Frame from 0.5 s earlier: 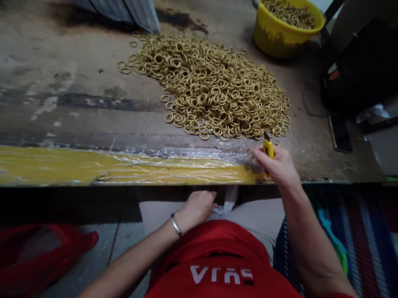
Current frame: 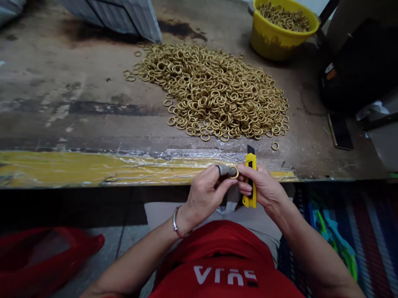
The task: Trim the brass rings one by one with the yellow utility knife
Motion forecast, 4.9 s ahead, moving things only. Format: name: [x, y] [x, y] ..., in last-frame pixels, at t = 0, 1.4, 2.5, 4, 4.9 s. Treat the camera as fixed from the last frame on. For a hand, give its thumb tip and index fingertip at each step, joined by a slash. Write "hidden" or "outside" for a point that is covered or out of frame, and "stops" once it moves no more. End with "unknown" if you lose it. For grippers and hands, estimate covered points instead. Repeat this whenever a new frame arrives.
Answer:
yellow utility knife: [250, 177] [274, 144] [255, 154] [250, 126] [233, 167]
left hand: [234, 178]/[234, 177] [240, 162]/[240, 162] [241, 168]/[235, 169] [217, 145]/[218, 154] [222, 164]/[216, 167]
right hand: [238, 165]/[242, 177] [263, 147]/[267, 154] [240, 156]/[237, 158] [236, 126]/[240, 134] [240, 170]/[232, 170]

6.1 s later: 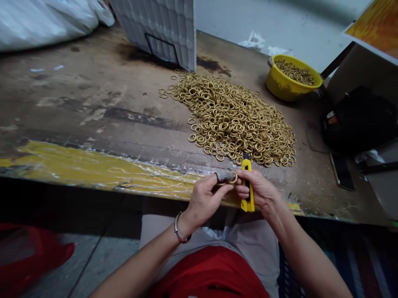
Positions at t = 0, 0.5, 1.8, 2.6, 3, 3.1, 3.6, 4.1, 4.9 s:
yellow utility knife: [247, 182] [238, 188] [247, 181] [248, 161] [241, 160] [240, 162] [247, 182] [236, 187] [242, 165]
handful of brass rings: hidden hidden [211, 201] [208, 194] [207, 191] [210, 193] [212, 189] [214, 185] [205, 192]
brass ring: hidden hidden hidden hidden hidden hidden [231, 177] [230, 178] [214, 179]
left hand: [232, 185]/[233, 182] [233, 184]/[227, 186] [229, 184]/[228, 188] [225, 186]/[220, 191] [220, 176]/[216, 184] [224, 177]/[218, 186] [232, 185]/[232, 181] [233, 185]/[226, 185] [217, 176]/[214, 184]
right hand: [236, 171]/[240, 178] [245, 192]/[238, 190] [236, 183]/[236, 189] [249, 164]/[248, 165] [242, 164]/[242, 165] [243, 165]/[242, 166] [234, 177]/[238, 182] [244, 192]/[237, 190] [235, 166]/[236, 172]

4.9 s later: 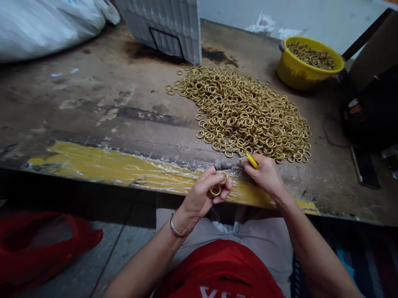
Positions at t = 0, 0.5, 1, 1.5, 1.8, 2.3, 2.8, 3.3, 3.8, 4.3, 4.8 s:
yellow utility knife: [252, 161] [252, 188] [248, 189] [260, 161] [243, 155] [246, 155] [256, 180] [248, 189] [230, 159] [246, 164] [256, 180]
handful of brass rings: [215, 190] [226, 192] [225, 185] [222, 194] [216, 198] [217, 191] [224, 201] [226, 188] [215, 199] [208, 201] [218, 198]
brass ring: hidden [237, 178] [239, 180] [239, 189] hidden hidden hidden hidden hidden hidden hidden
brass ring: hidden hidden hidden hidden hidden hidden [239, 182] [240, 182] [227, 182] [223, 179] hidden
brass ring: hidden hidden hidden hidden hidden hidden hidden hidden hidden [231, 169] [237, 189]
left hand: [227, 174]/[224, 181] [245, 187]/[244, 186] [239, 187]/[234, 191] [240, 195]/[233, 197] [232, 180]/[227, 183] [232, 174]/[225, 180] [242, 186]/[238, 189] [240, 187]/[236, 190] [230, 179]/[220, 189] [225, 184]/[224, 184] [235, 181]/[230, 187]
right hand: [244, 163]/[246, 168] [241, 174]/[240, 179] [256, 192]/[245, 187] [260, 164]/[257, 164] [247, 158]/[245, 160] [246, 159]/[245, 161] [247, 182]/[244, 186] [257, 191]/[248, 188] [237, 162]/[233, 160] [234, 167]/[239, 175] [241, 188]/[243, 193]

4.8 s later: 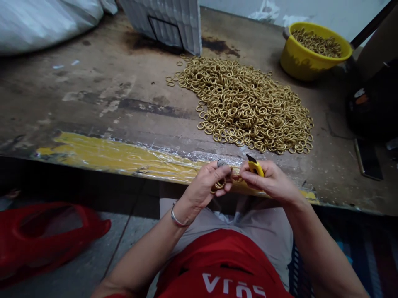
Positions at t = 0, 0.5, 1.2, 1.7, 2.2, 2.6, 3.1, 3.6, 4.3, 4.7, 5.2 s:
yellow utility knife: [256, 167] [259, 166] [247, 177] [272, 158] [324, 161] [331, 133] [301, 118] [287, 122] [306, 120] [338, 133] [287, 208]
pile of brass rings: [248, 105] [248, 105] [248, 105] [248, 105] [248, 105] [250, 111] [245, 111] [244, 120] [251, 121] stops
handful of brass rings: [218, 185] [224, 189] [225, 173] [233, 210] hidden hidden hidden hidden hidden hidden hidden
brass ring: [236, 176] [242, 177] [240, 167] [245, 210] hidden hidden hidden hidden hidden hidden hidden
left hand: [234, 168]/[230, 175] [241, 171]/[237, 178] [242, 173]/[235, 178] [243, 218]/[238, 221] [235, 228]/[237, 221] [214, 70]/[214, 75] [230, 85]/[231, 88] [237, 103]/[239, 104] [257, 190]/[250, 189] [256, 198]/[257, 202] [256, 192]/[250, 196]
right hand: [241, 174]/[243, 181] [245, 171]/[248, 178] [256, 181]/[244, 175] [270, 159]/[267, 161] [319, 143]/[312, 142] [346, 123]/[337, 117] [321, 108]/[300, 108] [309, 110]/[284, 111] [324, 100]/[298, 110] [364, 107]/[325, 117] [288, 192]/[275, 194]

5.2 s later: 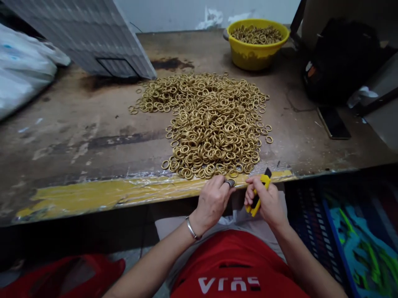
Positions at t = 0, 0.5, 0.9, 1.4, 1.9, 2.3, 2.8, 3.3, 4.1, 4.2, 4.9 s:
yellow utility knife: [259, 193] [248, 202] [246, 203] [238, 211] [231, 214] [228, 182] [226, 174] [230, 190] [231, 198] [235, 186] [227, 186]
brass ring: hidden [229, 199] [226, 206] [222, 206] [215, 207] [207, 211] hidden hidden hidden hidden hidden
brass ring: hidden hidden hidden hidden hidden hidden [212, 185] [209, 193] [215, 212] [222, 233] [196, 217]
left hand: [233, 187]/[230, 192] [227, 202]/[226, 205] [223, 211]/[225, 213] [220, 215]/[220, 216] [216, 219]/[215, 217] [208, 214]/[208, 218] [206, 195]/[207, 194] [210, 199]/[211, 202] [215, 221]/[216, 225] [216, 235]/[217, 239] [202, 201]/[209, 203]
right hand: [255, 178]/[248, 183] [233, 200]/[229, 199] [229, 206]/[227, 207] [234, 209]/[222, 205] [236, 207]/[228, 205] [229, 181]/[223, 178] [214, 181]/[218, 184] [217, 195]/[220, 200] [238, 196]/[231, 195] [235, 189]/[228, 186] [213, 192]/[217, 198]

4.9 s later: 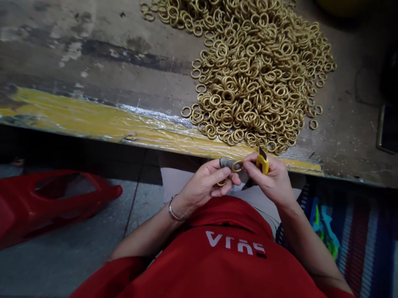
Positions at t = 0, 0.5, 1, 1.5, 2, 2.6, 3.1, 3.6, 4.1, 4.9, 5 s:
yellow utility knife: [263, 161] [247, 180] [250, 154] [245, 141] [261, 165] [240, 176] [237, 150] [256, 162] [245, 178] [235, 147] [232, 145]
brass ring: [238, 166] [240, 168] [238, 199] hidden hidden hidden hidden hidden hidden hidden hidden
brass ring: hidden hidden hidden hidden [238, 169] [233, 167] [224, 187] hidden hidden hidden hidden
brass ring: hidden hidden hidden hidden hidden hidden hidden [230, 163] [234, 166] [223, 178] [221, 176]
left hand: [233, 169]/[235, 172] [242, 175]/[235, 181] [233, 197]/[227, 205] [222, 161]/[225, 166] [239, 174]/[238, 174] [230, 174]/[226, 175] [225, 195]/[217, 199] [222, 160]/[222, 166] [235, 174]/[229, 175] [225, 182]/[218, 186] [219, 174]/[217, 178]
right hand: [245, 163]/[245, 170] [253, 180]/[243, 174] [254, 159]/[249, 157] [251, 144]/[244, 143] [242, 168]/[238, 170] [243, 170]/[241, 173] [246, 151]/[239, 147] [239, 162]/[236, 166] [251, 178]/[239, 169] [241, 149]/[236, 146] [240, 147]/[236, 146]

